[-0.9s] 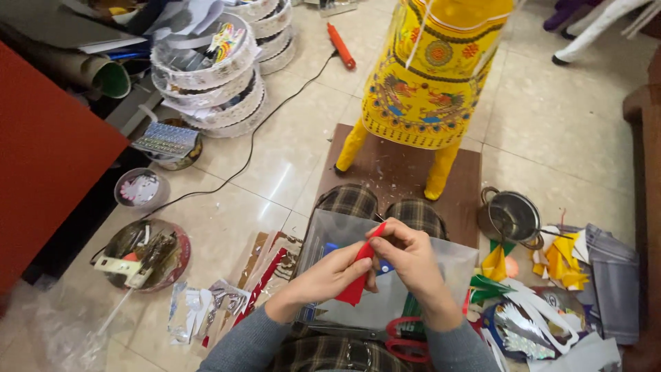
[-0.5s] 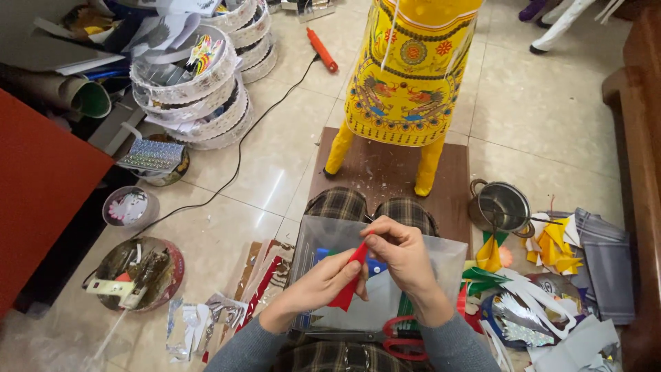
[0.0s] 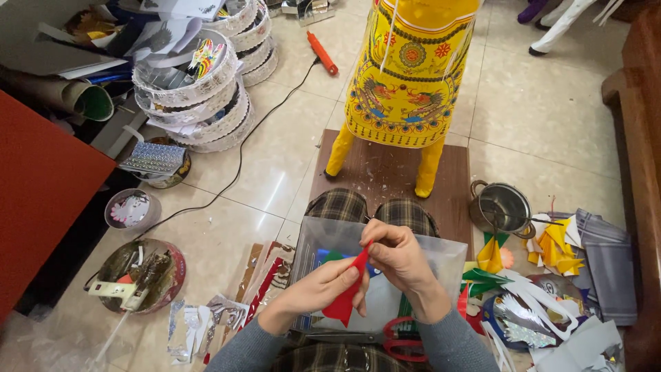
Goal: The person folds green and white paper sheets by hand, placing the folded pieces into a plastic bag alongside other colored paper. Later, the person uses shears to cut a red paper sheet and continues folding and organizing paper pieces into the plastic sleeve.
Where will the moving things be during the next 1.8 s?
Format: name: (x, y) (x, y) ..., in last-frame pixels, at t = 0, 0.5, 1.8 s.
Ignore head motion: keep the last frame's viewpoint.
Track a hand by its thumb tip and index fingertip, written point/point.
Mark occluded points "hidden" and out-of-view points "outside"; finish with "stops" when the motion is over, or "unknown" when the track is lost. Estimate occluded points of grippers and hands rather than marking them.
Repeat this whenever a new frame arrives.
folded red paper piece: (349, 287) (355, 259) (374, 253)
left hand: (359, 267)/(362, 289) (358, 260)/(360, 274) (345, 265)/(347, 266)
right hand: (368, 249)/(366, 246) (366, 240)/(367, 240) (398, 218)/(396, 221)

